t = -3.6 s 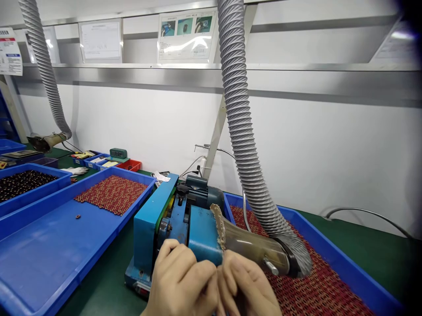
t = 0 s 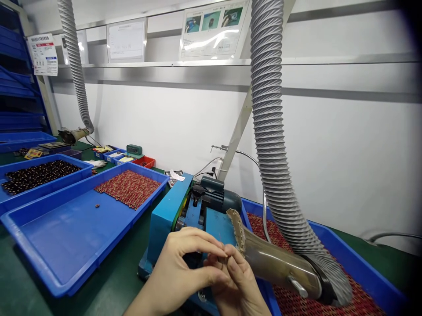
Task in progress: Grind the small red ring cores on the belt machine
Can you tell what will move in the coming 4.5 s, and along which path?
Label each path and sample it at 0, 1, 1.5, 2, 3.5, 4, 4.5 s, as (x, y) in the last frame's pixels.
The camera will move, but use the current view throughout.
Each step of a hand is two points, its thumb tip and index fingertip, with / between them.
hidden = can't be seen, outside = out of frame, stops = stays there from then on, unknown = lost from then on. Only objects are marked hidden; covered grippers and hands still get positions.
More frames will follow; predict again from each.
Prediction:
small copper-wound ring core: (225, 260) (218, 257) (222, 260) (227, 264) (215, 270) (221, 265) hidden
left hand: (227, 272)/(232, 260) (217, 244)/(220, 241) (196, 231)/(202, 248) (221, 271)/(237, 266) (215, 253)/(218, 264) (215, 257)/(218, 252) (198, 236)/(201, 252)
right hand: (228, 258)/(225, 250) (216, 261)/(223, 261) unknown

